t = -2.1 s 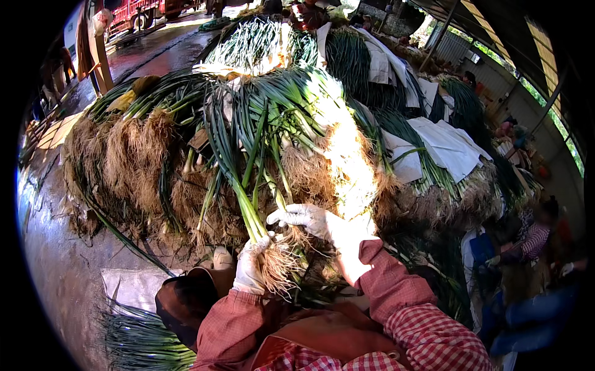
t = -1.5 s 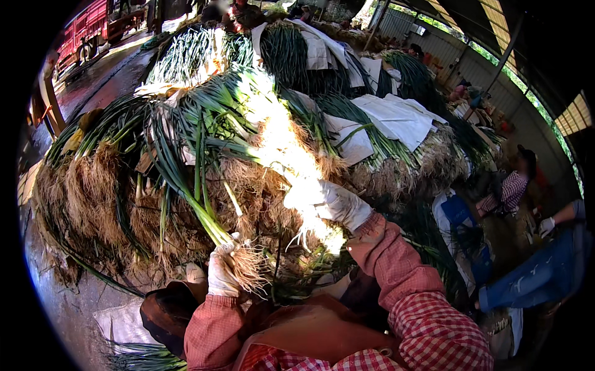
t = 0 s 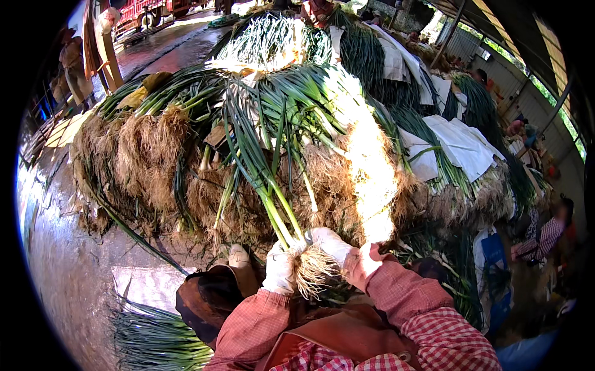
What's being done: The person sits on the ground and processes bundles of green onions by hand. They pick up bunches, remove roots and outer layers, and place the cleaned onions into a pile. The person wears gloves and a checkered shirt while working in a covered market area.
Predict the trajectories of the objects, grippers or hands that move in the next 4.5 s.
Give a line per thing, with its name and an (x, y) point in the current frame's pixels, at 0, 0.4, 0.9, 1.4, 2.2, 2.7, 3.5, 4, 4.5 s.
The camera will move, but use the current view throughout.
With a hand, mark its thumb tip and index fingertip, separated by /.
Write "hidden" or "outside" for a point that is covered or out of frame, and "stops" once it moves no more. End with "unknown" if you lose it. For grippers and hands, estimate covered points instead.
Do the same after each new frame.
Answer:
bunch of green onions: (270, 199) (263, 189) (273, 192) (272, 197) (266, 187) (290, 180) (265, 192) (263, 192) (268, 184)
thin green onion: (303, 174) (303, 174) (303, 174) (303, 174) (303, 174) (303, 174) (303, 174) (289, 183) (462, 167)
left hand: (306, 242)/(303, 237) (311, 243)/(305, 238) (301, 238)/(300, 232) (290, 239)/(296, 235) (286, 224)/(298, 225) (325, 222)/(321, 219) (294, 223)/(296, 225) (284, 227)/(290, 231) (300, 222)/(300, 227)
right hand: (312, 241)/(311, 242) (280, 181)/(274, 164) (424, 73)/(422, 73) (296, 220)/(294, 229) (280, 189)/(277, 190) (316, 129)/(317, 126) (319, 206)/(322, 203) (294, 233)/(293, 232) (491, 217)/(488, 220)

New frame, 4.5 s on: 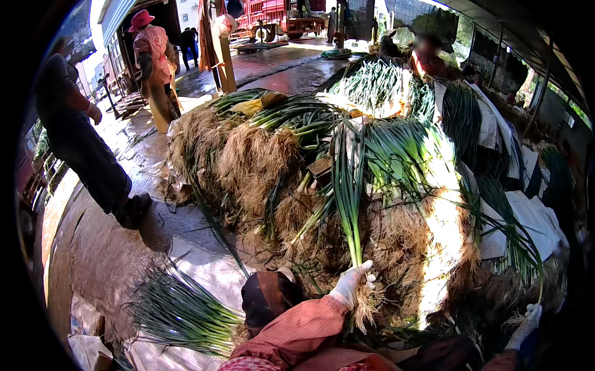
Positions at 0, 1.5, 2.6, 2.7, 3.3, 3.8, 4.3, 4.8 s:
bunch of green onions: (351, 223) (344, 218) (338, 228) (341, 229) (328, 220) (329, 224) (337, 227) (343, 236)
slender green onion: hidden hidden (400, 219) (399, 228) (389, 205) (386, 222) (423, 164) (439, 170)
thick green onion: hidden hidden (378, 222) (373, 224) (376, 207) (360, 227) (367, 225) (375, 231)
left hand: (367, 263)/(365, 268) (371, 268)/(368, 273) (357, 274)/(365, 270) (354, 268)/(361, 266) (353, 266)/(351, 264) (354, 267)/(351, 265) (350, 272)/(350, 270) (357, 273)/(360, 276)
right hand: (534, 305)/(529, 308) (426, 198)/(427, 191) (378, 241)/(366, 239) (370, 244)/(362, 241) (383, 217)/(385, 215) (364, 250)/(363, 243) (421, 171)/(434, 162) (392, 230)/(389, 233)

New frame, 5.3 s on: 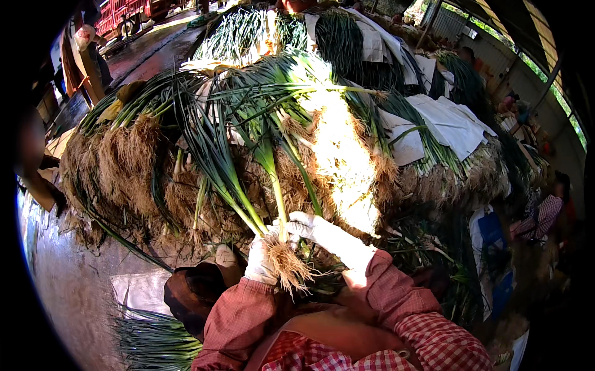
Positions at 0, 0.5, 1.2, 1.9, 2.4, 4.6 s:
bunch of green onions: (242, 199) (244, 207) (242, 206) (238, 203) (264, 199) (230, 229)
left hand: (272, 229)/(279, 226) (280, 242)/(285, 239) (276, 243)/(274, 237) (278, 236)/(284, 235) (301, 272)/(312, 267) (274, 297)/(283, 290)
right hand: (289, 227)/(286, 221) (293, 213)/(289, 219) (280, 244)/(281, 239) (285, 231)/(281, 227) (245, 118)/(255, 116) (554, 67)/(544, 65)

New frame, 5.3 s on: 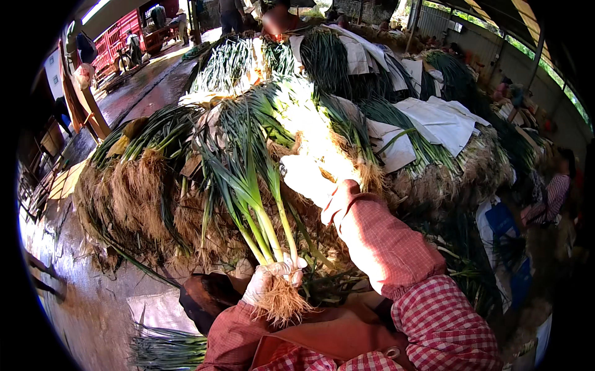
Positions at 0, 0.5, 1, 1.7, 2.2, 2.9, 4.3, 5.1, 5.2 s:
bunch of green onions: (258, 218) (250, 222) (257, 218) (251, 211) (228, 215) (246, 216) (248, 223) (253, 217) (249, 217)
small green onion: hidden hidden hidden hidden (265, 166) (269, 203) (275, 217) (491, 177) (476, 238)
left hand: (283, 267)/(289, 265) (276, 262)/(286, 254) (275, 237)/(288, 239) (282, 248)/(288, 250) (266, 241)/(277, 234) (277, 254)/(284, 252) (279, 256)/(288, 252) (283, 249)/(290, 251) (281, 247)/(286, 251)
right hand: (291, 173)/(287, 164) (321, 236)/(315, 226) (298, 252)/(300, 252) (297, 167)/(295, 162) (284, 194)/(285, 186) (290, 241)/(294, 244) (317, 256)/(314, 259) (476, 224)/(471, 226) (451, 274)/(452, 276)

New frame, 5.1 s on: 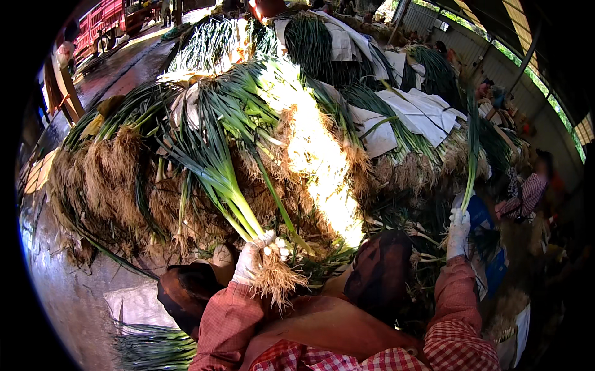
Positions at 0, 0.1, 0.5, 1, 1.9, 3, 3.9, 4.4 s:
bunch of green onions: (232, 199) (227, 200) (228, 193) (223, 190) (231, 196) (225, 204) (232, 199) (239, 200)
small green onion: (470, 167) (453, 225) hidden hidden hidden hidden hidden hidden
green onion with forked leaves: hidden hidden hidden hidden (255, 176) (276, 174) (284, 175) (285, 167)
left hand: (265, 234)/(272, 236) (263, 232)/(269, 236) (269, 230)/(279, 228) (268, 226)/(279, 218) (265, 232)/(270, 230) (260, 243)/(270, 232) (267, 232)/(278, 230) (278, 233)/(286, 228)
right hand: (455, 211)/(450, 213) (429, 259)/(430, 262) (336, 132)/(335, 127) (277, 107)/(280, 106) (280, 256)/(287, 252) (277, 192)/(280, 188) (282, 226)/(281, 220) (427, 268)/(432, 266)

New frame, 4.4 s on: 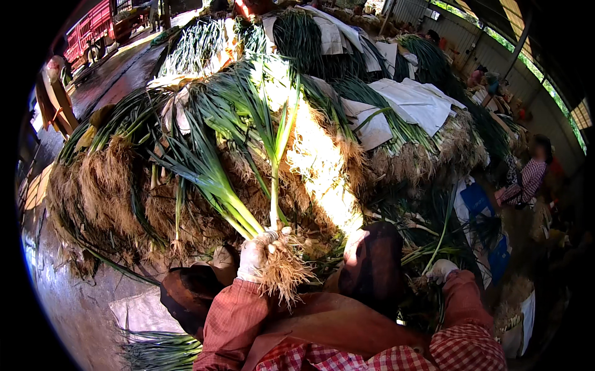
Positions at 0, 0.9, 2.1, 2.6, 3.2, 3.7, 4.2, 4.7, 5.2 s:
bunch of green onions: (231, 202) (226, 204) (223, 208) (217, 179) (200, 196) (207, 207) (212, 208) stops
green onion with forked leaves: (275, 165) (261, 174) (237, 186) (226, 167) hidden hidden hidden hidden hidden
long-leaved green onion: hidden hidden hidden hidden (227, 170) (243, 175) (230, 194) (235, 190) (355, 90)
left hand: (273, 233)/(280, 227) (258, 243)/(268, 237) (266, 245)/(274, 241) (245, 233)/(250, 219) (244, 226)/(247, 218) (244, 247)/(250, 236) (246, 250)/(252, 248) (244, 238)/(248, 235) (252, 240)/(253, 234)
right hand: (428, 259)/(433, 256) (262, 206)/(263, 203) (266, 219)/(267, 229) (287, 146)/(289, 140) (278, 208)/(273, 209) (255, 213)/(252, 215) (262, 223)/(267, 229) (261, 236)/(269, 235) (392, 143)/(383, 146)

